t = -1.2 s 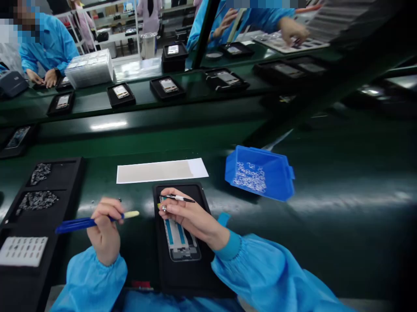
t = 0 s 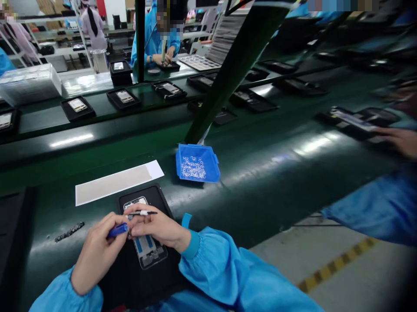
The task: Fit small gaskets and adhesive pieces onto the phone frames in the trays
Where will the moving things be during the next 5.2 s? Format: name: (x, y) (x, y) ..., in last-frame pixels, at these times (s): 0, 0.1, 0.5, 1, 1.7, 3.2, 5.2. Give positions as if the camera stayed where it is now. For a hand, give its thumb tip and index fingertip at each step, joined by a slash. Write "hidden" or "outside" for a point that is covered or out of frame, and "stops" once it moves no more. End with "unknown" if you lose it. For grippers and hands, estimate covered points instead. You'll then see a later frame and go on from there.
blue pen tool with cream tip: (119, 231) (100, 222) (86, 243) (92, 232) (99, 229) (124, 199) (118, 210)
black tweezers with white wrap: (142, 213) (146, 209) (147, 208) (158, 223) (154, 212) (157, 195) hidden
left hand: (127, 224)/(130, 226) (112, 215)/(120, 212) (90, 231)/(107, 238) (103, 221)/(106, 225) (108, 222)/(91, 215) (135, 198)/(131, 191) (116, 207)/(124, 203)
right hand: (132, 236)/(126, 215) (134, 227)/(131, 209) (133, 221)/(135, 206) (134, 221)/(140, 210) (136, 224)/(137, 206) (162, 197)/(145, 189) unknown

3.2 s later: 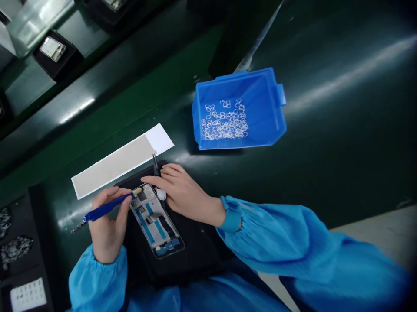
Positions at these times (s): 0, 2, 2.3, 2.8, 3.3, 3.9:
blue pen tool with cream tip: (112, 205) (110, 216) (143, 208) (145, 206) (140, 211) (139, 212)
black tweezers with white wrap: (159, 183) hidden (174, 180) (169, 179) (161, 184) (162, 187)
left hand: (128, 197)/(120, 190) (108, 212)/(116, 205) (126, 208)/(137, 191) (128, 205)/(140, 192) (128, 206)/(135, 196) (129, 206)/(135, 196)

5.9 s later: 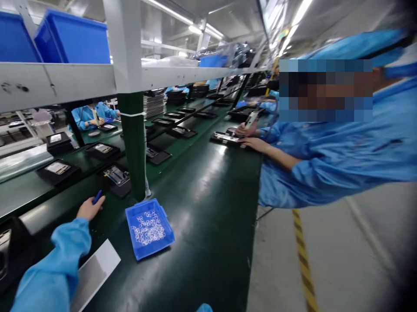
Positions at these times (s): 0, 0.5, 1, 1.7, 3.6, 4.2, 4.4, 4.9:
blue pen tool with cream tip: (97, 198) (69, 294) hidden hidden hidden hidden outside outside
black tweezers with white wrap: hidden hidden (141, 278) outside outside outside outside outside
black tray with phone frame: (118, 178) (105, 244) outside outside stops

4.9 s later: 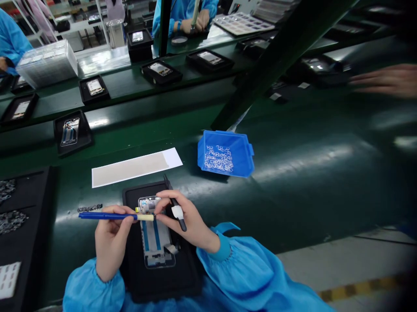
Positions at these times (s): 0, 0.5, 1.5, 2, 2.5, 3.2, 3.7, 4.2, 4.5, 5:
blue pen tool with cream tip: (115, 217) (121, 212) (135, 205) (139, 196) (129, 201) (141, 196) (142, 194) (147, 197) (121, 187) (154, 221)
black tweezers with white wrap: (177, 210) (174, 212) (183, 191) (169, 196) (166, 195) (180, 188) (172, 194) (173, 195) (170, 196) (198, 175)
left hand: (131, 213)/(122, 213) (130, 209)/(122, 209) (148, 199)/(147, 199) (151, 195)/(150, 194) (144, 198)/(142, 195) (153, 193)/(152, 192) (154, 192)/(153, 192) (160, 194)/(158, 192) (137, 186)/(136, 186) (138, 211)/(149, 202)
right hand: (156, 213)/(157, 197) (160, 215)/(156, 197) (178, 186)/(170, 177) (168, 193)/(156, 183) (163, 189)/(152, 184) (178, 183)/(167, 177) (172, 191)/(160, 183) (171, 191)/(160, 184) (169, 193)/(157, 186) (186, 169)/(178, 164)

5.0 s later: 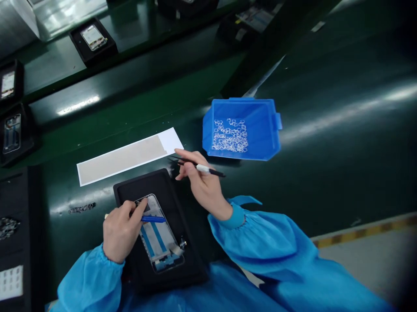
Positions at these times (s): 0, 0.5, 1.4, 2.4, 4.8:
blue pen tool with cream tip: (151, 219) (163, 172) (165, 170) (136, 192) (82, 205)
black tweezers with white wrap: (201, 168) (198, 139) (196, 143) (169, 191) (238, 174)
black tray with phone frame: (158, 232) (158, 232) (158, 232) (158, 232) (133, 185)
left hand: (133, 210)/(145, 199) (156, 176)/(157, 160) (167, 173)/(162, 158) (138, 195)/(138, 195) (103, 199)/(94, 179)
right hand: (186, 162)/(175, 153) (178, 140)/(180, 144) (176, 141)/(185, 146) (150, 192)/(159, 196) (208, 167)/(196, 165)

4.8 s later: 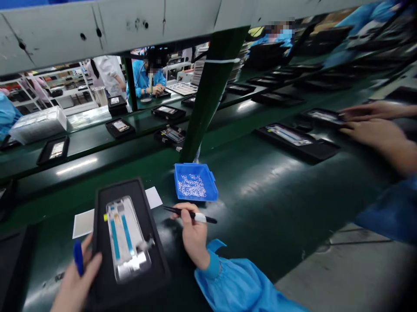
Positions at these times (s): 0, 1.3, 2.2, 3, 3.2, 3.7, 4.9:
blue pen tool with cream tip: (79, 257) hidden hidden outside (80, 277) (75, 278) (64, 288)
black tweezers with white wrap: (195, 216) (158, 232) (164, 226) (160, 239) (151, 238) (89, 257) (123, 227)
black tray with phone frame: (126, 241) (90, 174) stops
taped black tray with phone frame: (171, 137) hidden (150, 295) (151, 302) (144, 299) stops
right hand: (177, 211)/(171, 211) (147, 226)/(141, 231) (156, 222)/(154, 213) (150, 235)/(146, 230) (139, 239)/(135, 233) (83, 273)/(76, 260) (106, 248)/(107, 230)

